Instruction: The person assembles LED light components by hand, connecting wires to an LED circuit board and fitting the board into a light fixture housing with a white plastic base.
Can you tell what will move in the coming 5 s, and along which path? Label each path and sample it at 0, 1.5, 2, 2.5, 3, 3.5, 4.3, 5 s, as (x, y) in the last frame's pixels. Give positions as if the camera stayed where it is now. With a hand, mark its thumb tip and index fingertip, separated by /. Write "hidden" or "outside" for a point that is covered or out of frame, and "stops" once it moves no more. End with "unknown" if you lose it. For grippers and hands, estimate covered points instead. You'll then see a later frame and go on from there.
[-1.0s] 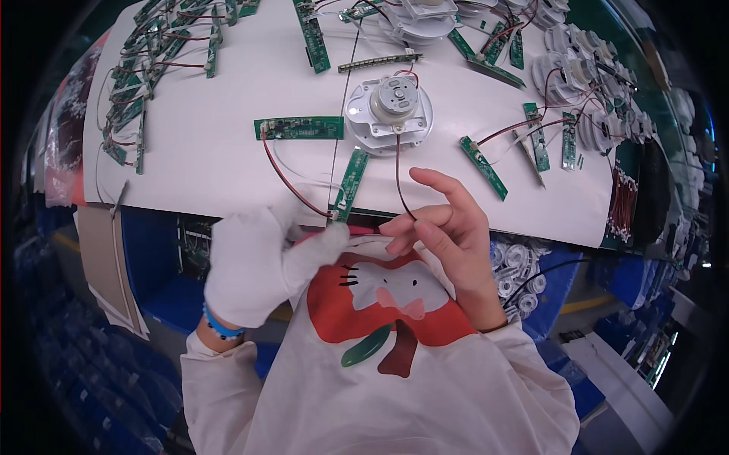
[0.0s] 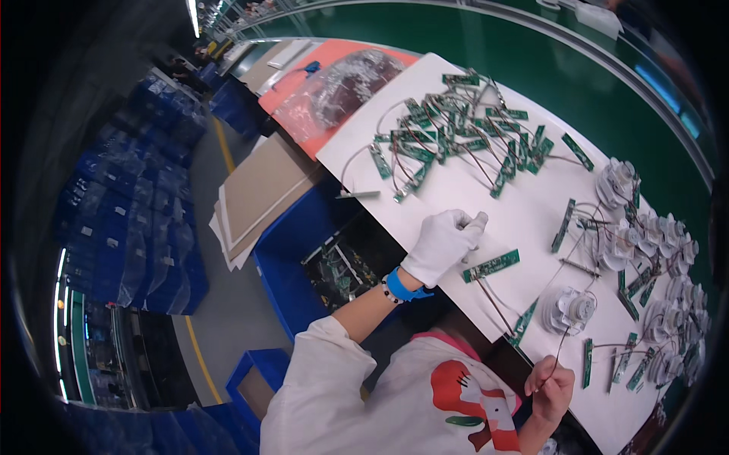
pair of green circuit boards joined by wires: (491, 266) (363, 353) (415, 218) (483, 266) (508, 279) stops
left hand: (482, 217)/(472, 231) (423, 365)/(425, 348) (455, 261)/(451, 238) (483, 284)/(492, 272) (496, 285)/(507, 267) (501, 287)/(507, 268) (501, 282)/(508, 264) (503, 287)/(519, 264)
right hand: (550, 380)/(538, 380) (549, 372)/(540, 370) (546, 375)/(543, 370) (530, 375)/(532, 370) (523, 355)/(529, 353) (521, 343)/(526, 342) (521, 343)/(525, 340) (518, 349)/(522, 351)

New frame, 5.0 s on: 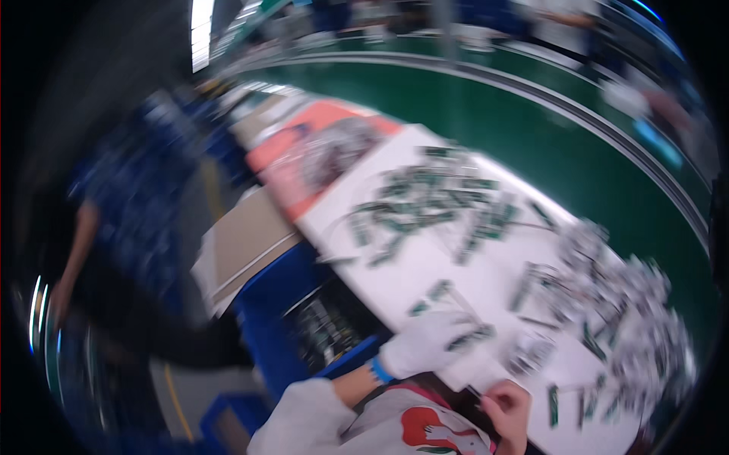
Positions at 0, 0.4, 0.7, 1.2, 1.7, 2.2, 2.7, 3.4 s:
left hand: (462, 347)/(476, 326) (460, 358)/(463, 353) (461, 333)/(460, 325) (460, 334)/(456, 326) (461, 333)/(458, 327) (418, 356)/(424, 347) (468, 324)/(465, 317) (458, 332)/(455, 324)
right hand: (481, 399)/(486, 401) (450, 368)/(454, 367) stops

